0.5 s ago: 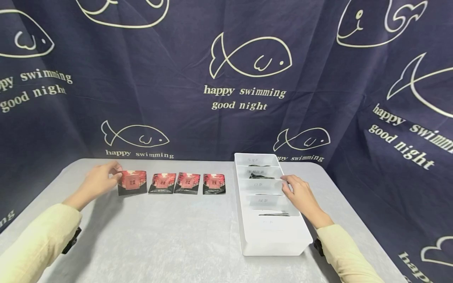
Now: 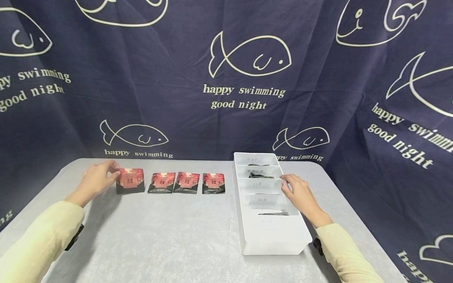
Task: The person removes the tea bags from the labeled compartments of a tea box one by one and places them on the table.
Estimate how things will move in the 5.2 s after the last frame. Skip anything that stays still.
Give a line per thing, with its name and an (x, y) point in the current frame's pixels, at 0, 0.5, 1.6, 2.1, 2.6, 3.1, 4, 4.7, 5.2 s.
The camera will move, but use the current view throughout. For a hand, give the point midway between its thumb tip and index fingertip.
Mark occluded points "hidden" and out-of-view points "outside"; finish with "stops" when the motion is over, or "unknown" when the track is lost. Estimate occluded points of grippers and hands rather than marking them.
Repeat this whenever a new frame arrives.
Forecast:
left hand: (122, 172) (128, 170) (150, 171) (182, 183) (214, 202) (243, 210) (264, 214) (264, 209) (265, 208)

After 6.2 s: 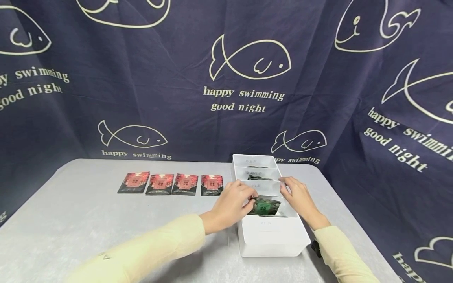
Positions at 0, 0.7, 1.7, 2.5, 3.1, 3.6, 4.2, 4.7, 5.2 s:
green tea bag: (265, 207) (241, 181) (217, 204) (216, 206) stops
left hand: (260, 200) (235, 173) (212, 194) (209, 196) (211, 197) (226, 197) (253, 206) (266, 215) (267, 215)

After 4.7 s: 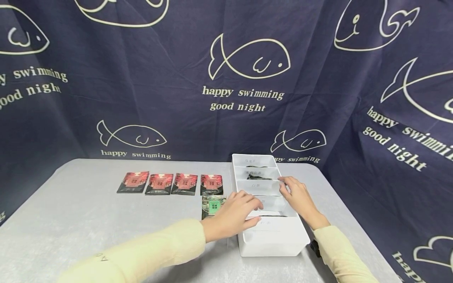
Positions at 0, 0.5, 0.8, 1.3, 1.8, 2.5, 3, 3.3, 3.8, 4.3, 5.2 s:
green tea bag: (273, 216) (273, 215) (272, 213) (270, 211) (265, 206) (246, 185) (209, 187) (191, 197) (184, 207) stops
left hand: (266, 214) (266, 215) (265, 212) (262, 207) (260, 195) (238, 173) (201, 178) (184, 187) (177, 195) (177, 195) (194, 189)

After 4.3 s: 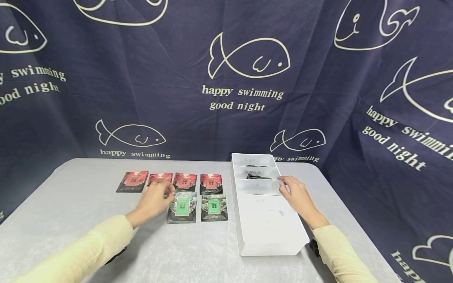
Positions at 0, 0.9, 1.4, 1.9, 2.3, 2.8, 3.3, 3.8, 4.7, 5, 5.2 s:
white tea bag: hidden hidden hidden hidden hidden (264, 195) (264, 193) (262, 188) (234, 175) (208, 181) (194, 186)
left hand: (177, 195) (193, 189) (219, 188) (245, 192) (256, 194) (261, 196) (260, 194) (257, 184) (230, 166) (205, 171) (190, 176)

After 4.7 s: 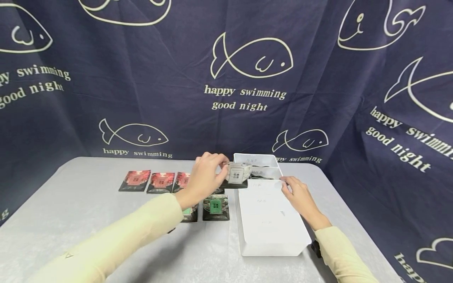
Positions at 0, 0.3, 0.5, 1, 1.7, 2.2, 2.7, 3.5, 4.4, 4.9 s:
white tea bag: (236, 175) (210, 181) (195, 185) (169, 197) (154, 204) stops
left hand: (232, 166) (207, 171) (192, 176) (164, 184) (149, 191) (150, 194) (151, 192) (185, 184) (233, 180) (249, 176)

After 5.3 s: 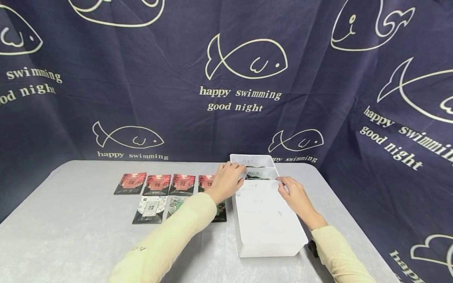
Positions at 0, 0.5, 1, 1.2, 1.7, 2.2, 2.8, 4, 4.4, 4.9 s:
dark green tea bag: (256, 178) (256, 178) (256, 178) (256, 178) (257, 177) (257, 177) (254, 172) (237, 167) (219, 175) (184, 182)
left hand: (250, 176) (253, 175) (253, 177) (253, 177) (254, 177) (251, 175) (249, 168) (230, 159) (212, 166) (175, 172)

